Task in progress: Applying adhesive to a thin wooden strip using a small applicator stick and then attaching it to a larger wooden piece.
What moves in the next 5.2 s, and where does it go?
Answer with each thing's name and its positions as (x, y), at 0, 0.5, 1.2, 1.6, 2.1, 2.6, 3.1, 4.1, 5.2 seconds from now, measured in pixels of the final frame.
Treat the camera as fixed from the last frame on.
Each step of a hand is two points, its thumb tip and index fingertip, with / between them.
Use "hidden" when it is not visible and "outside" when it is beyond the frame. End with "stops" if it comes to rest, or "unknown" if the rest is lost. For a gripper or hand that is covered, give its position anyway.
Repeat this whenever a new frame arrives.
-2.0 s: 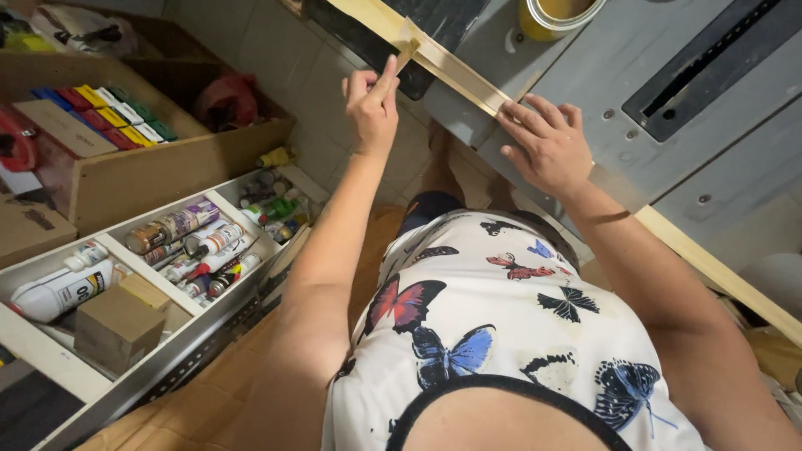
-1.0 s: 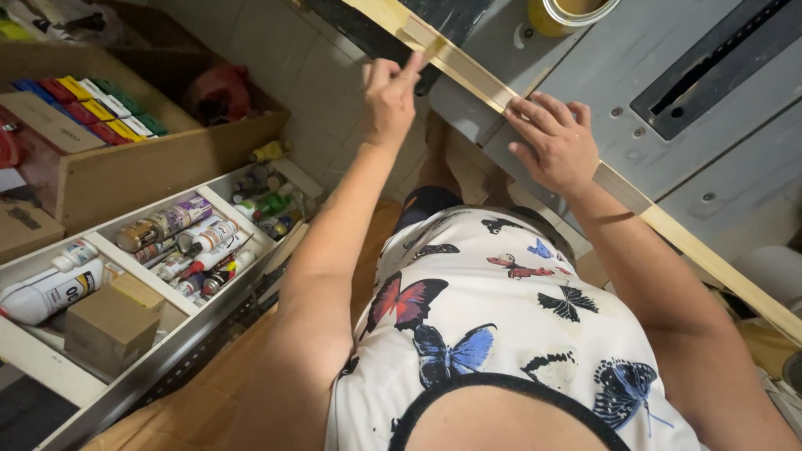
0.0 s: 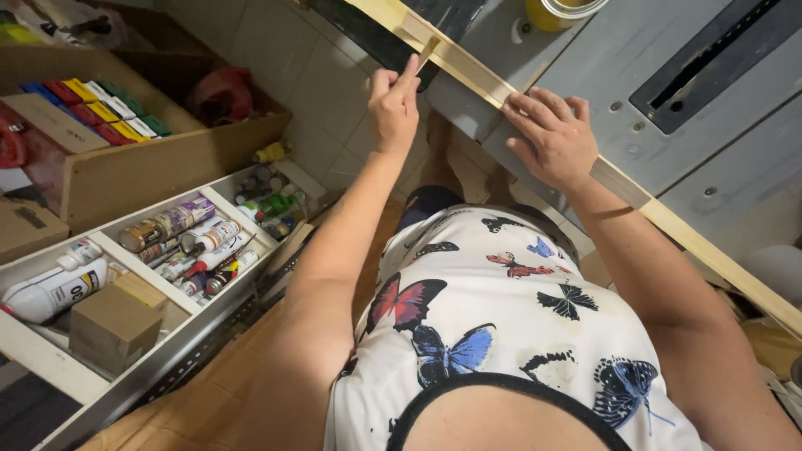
small flat applicator stick: (425, 54) (498, 113) (497, 111) (497, 113) (503, 122) (490, 115) (455, 75) (414, 45) (513, 107)
thin flexible veneer strip: (504, 94) (540, 125) (558, 132) (558, 129) stops
left hand: (418, 81)/(421, 61) (482, 128)/(492, 111) (480, 124)/(490, 109) (473, 123)/(486, 108) (490, 132)/(505, 118) (462, 123)/(483, 107) (436, 95)/(451, 78) (407, 71)/(408, 50) (495, 123)/(510, 107)
right hand: (503, 142)/(503, 107) (552, 158)/(549, 137) (566, 155)/(555, 138) (566, 154)/(558, 136) (563, 157)/(557, 138) (562, 154)/(556, 139) (565, 155)/(559, 140) stops

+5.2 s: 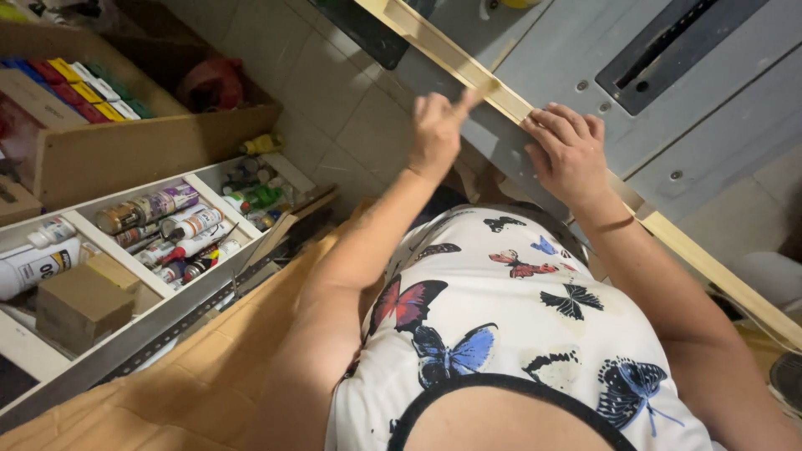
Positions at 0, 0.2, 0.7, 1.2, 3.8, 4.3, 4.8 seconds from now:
small flat applicator stick: (480, 93) (445, 66) (488, 109) (496, 120) outside outside (513, 47)
thin flexible veneer strip: (519, 111) (521, 111) (538, 127) (551, 132) (547, 139) stops
left hand: (463, 109)/(476, 92) (438, 90)/(441, 70) (480, 128)/(489, 111) (492, 135)/(489, 138) outside outside unknown
right hand: (529, 144)/(525, 121) (528, 143)/(525, 121) (571, 164)/(569, 152) (584, 173)/(586, 160) (636, 229)/(630, 222) stops

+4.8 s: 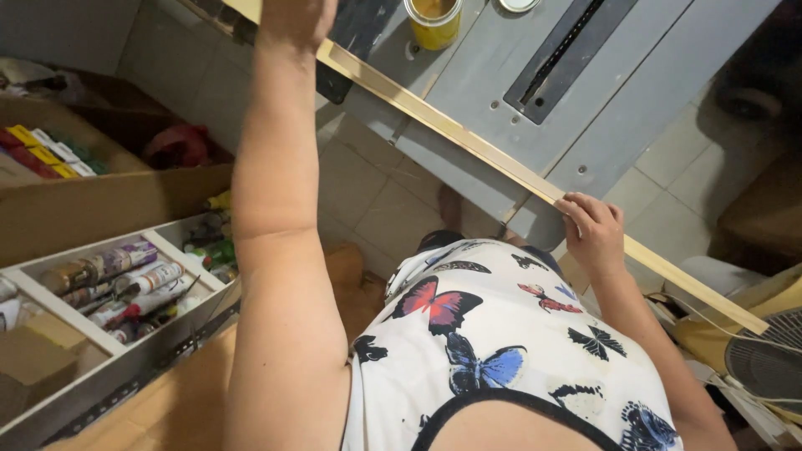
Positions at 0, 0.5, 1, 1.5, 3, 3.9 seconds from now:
small flat applicator stick: (439, 67) (460, 123) (476, 169) (483, 174) (514, 204) (534, 209)
thin flexible veneer strip: (484, 150) (511, 166) (526, 177) (524, 181) (511, 181) (516, 189)
right hand: (569, 214)/(560, 204) (573, 216)/(566, 208) (586, 219)/(578, 216) (579, 220)/(573, 219) (568, 227)/(563, 223) (562, 226)/(564, 225)

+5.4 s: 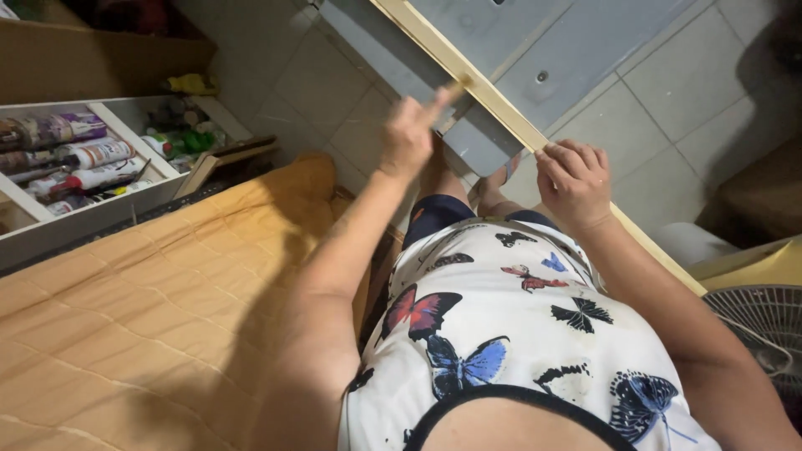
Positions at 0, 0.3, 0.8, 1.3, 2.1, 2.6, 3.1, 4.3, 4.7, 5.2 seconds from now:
small flat applicator stick: (454, 91) (432, 67) (455, 78) (402, 17) (439, 61) (538, 135) (531, 132) outside outside outside
thin flexible veneer strip: (482, 90) (478, 82) (476, 78) (485, 77) (483, 87) (493, 83) (497, 82) (493, 56) (490, 43) (495, 43)
left hand: (433, 105)/(457, 89) (411, 94)/(432, 76) (409, 84)/(440, 66) (383, 46)/(384, 15) (411, 83)/(428, 61) (488, 151)/(527, 133) (480, 155)/(521, 134) (351, 0)/outside outside outside
right hand: (543, 154)/(538, 157) (545, 153)/(540, 154) (550, 152)/(543, 152) (555, 158)/(549, 155) (547, 167)/(545, 159) (550, 156)/(553, 154) (551, 156)/(554, 153) (596, 177)/(589, 175) (601, 180)/(593, 174) (604, 186)/(597, 177)

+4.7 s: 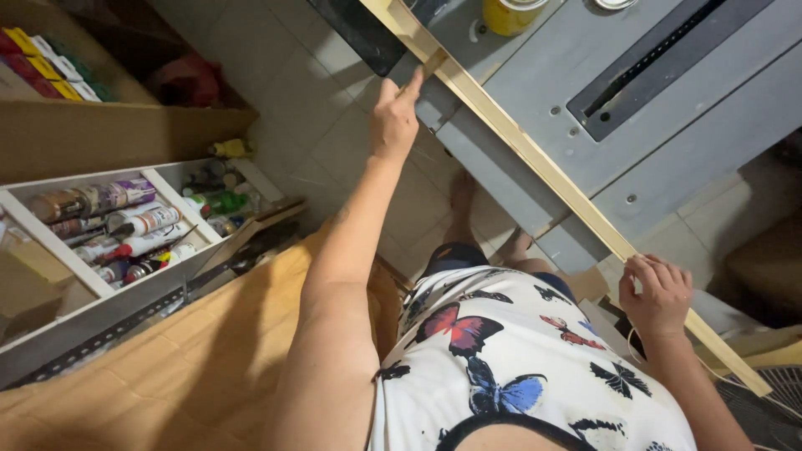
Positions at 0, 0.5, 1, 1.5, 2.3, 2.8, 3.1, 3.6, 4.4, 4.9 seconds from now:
small flat applicator stick: (430, 65) (397, 27) (389, 33) (394, 38) (370, 100) (334, 95) (265, 20) outside outside outside
thin flexible veneer strip: (533, 154) (536, 154) (538, 154) (538, 153) (550, 182) (540, 165) (494, 122) (405, 23) outside (690, 77)
left hand: (405, 95)/(421, 70) (375, 62)/(384, 34) (376, 61)/(377, 37) (372, 50)/(378, 43) (363, 115)/(370, 107) (334, 129)/(341, 119) (281, 64)/(286, 60) outside outside (591, 57)/(582, 48)
right hand: (634, 268)/(627, 262) (637, 272)/(631, 265) (633, 268)/(632, 262) (634, 268)/(633, 261) (637, 266)/(654, 262) (620, 266)/(640, 260) (554, 213)/(576, 196) (414, 44)/(423, 18) (536, 45)/(541, 30) (716, 122)/(720, 112)

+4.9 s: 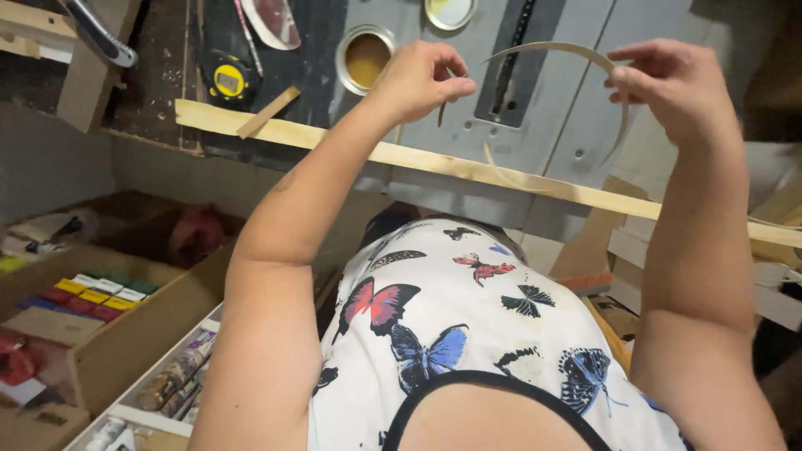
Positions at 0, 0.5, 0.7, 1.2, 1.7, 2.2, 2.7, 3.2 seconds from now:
thin flexible veneer strip: (564, 48) (537, 93) (535, 90) (560, 68) (523, 88) (522, 97) (510, 103) (511, 97)
left hand: (470, 86)/(460, 81) (479, 97)/(482, 80) (466, 124)/(502, 106) (507, 92)/(504, 98) (419, 130)/(423, 143) (425, 143)/(417, 140) (439, 153)/(442, 140) (415, 151)/(410, 141)
right hand: (608, 72)/(610, 58) (575, 47)/(582, 46) (572, 45)/(578, 43) (530, 122)/(519, 126) (607, 124)/(590, 139) (612, 145)/(595, 139) (565, 171)/(559, 158) (554, 167)/(578, 170)

